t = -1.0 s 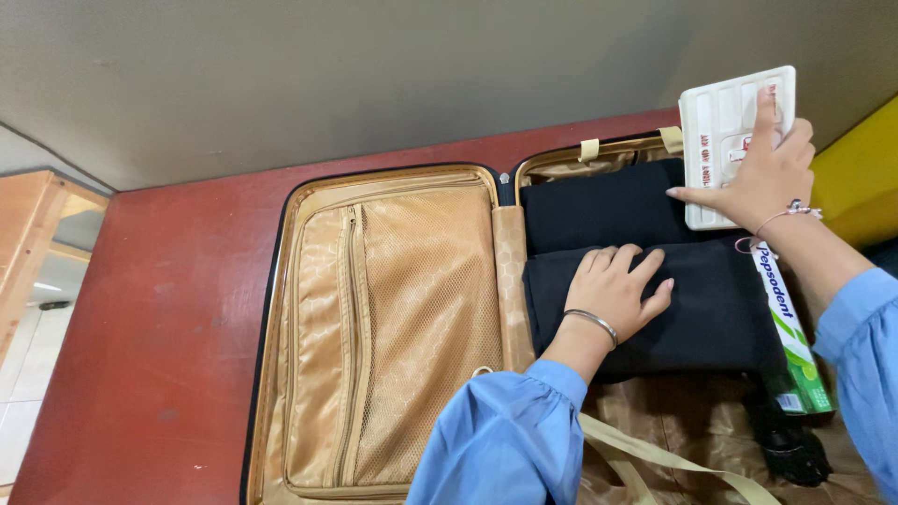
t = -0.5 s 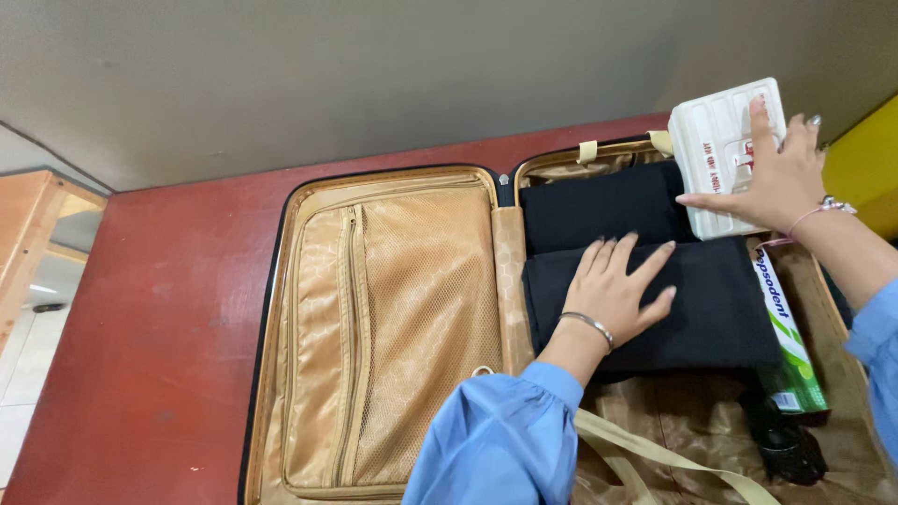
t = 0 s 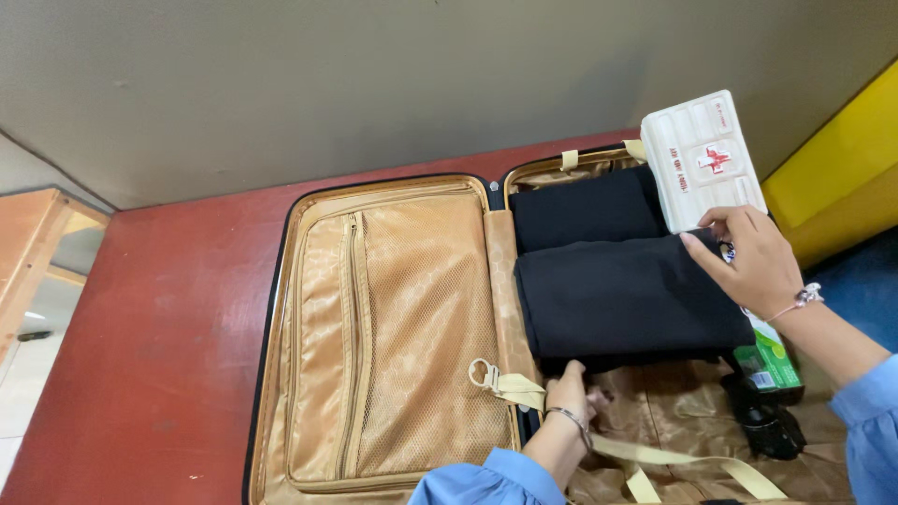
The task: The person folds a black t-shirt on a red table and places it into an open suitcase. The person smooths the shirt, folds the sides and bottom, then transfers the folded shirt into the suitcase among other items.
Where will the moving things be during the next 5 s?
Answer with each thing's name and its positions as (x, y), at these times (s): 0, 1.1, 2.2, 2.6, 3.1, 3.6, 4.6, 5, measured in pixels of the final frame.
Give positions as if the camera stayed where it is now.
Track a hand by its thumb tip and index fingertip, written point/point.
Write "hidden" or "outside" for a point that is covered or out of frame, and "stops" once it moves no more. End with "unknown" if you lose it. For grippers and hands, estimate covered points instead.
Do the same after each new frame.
large folded black t-shirt: (631, 300) (624, 309) (641, 338) (634, 340) (654, 337) (652, 337) (665, 382) (666, 388)
small black bottle: (763, 419) (763, 419) (772, 424) (787, 379) (787, 325) (780, 324) (789, 307) (699, 303)
green and white toothpaste box: (761, 341) (744, 319) (735, 306) stops
left hand: (581, 364)/(584, 375) (588, 383)/(578, 398) (686, 374)/(734, 358) (686, 376)/(737, 353) (628, 260)/(599, 263) (616, 270)/(582, 287) (628, 315)/(603, 313) (602, 254)/(616, 218)
right hand: (692, 244)/(711, 226) (698, 330)/(734, 348) (745, 408)/(772, 380) (789, 362)/(779, 342) (749, 271)/(739, 261) (689, 295)/(705, 304) (723, 282)/(732, 294) (667, 299)/(680, 286)

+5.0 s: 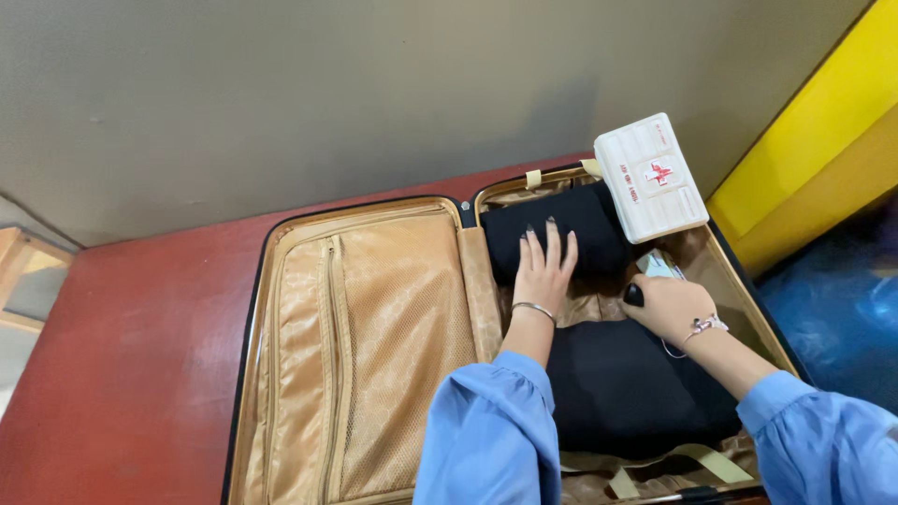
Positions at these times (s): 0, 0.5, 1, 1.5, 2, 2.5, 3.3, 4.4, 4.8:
white first aid kit box: (651, 177) (651, 177) (636, 178) (601, 186) (552, 209) (545, 212) (551, 214) (546, 219) (546, 219)
small folded black garment: (554, 234) (554, 239) (558, 266) (565, 281) stops
small black bottle: (650, 303) (693, 246) (656, 232) (650, 218) (601, 213) (609, 210) (656, 203) (631, 227) (631, 228)
left hand: (561, 264)/(570, 230) (556, 252)/(564, 227) (560, 279)/(574, 253) (553, 291)/(580, 275) (524, 239)/(537, 175) (524, 260)/(521, 183) (549, 254)/(531, 180) (570, 258)/(568, 196) (572, 259)/(568, 196)
right hand: (621, 302)/(632, 290) (655, 240)/(711, 180) (625, 249)/(689, 163) (636, 250)/(649, 161) (611, 242)/(569, 174) (593, 240)/(569, 174) (642, 172)/(652, 187) (631, 249)/(633, 219) (631, 248)/(631, 217)

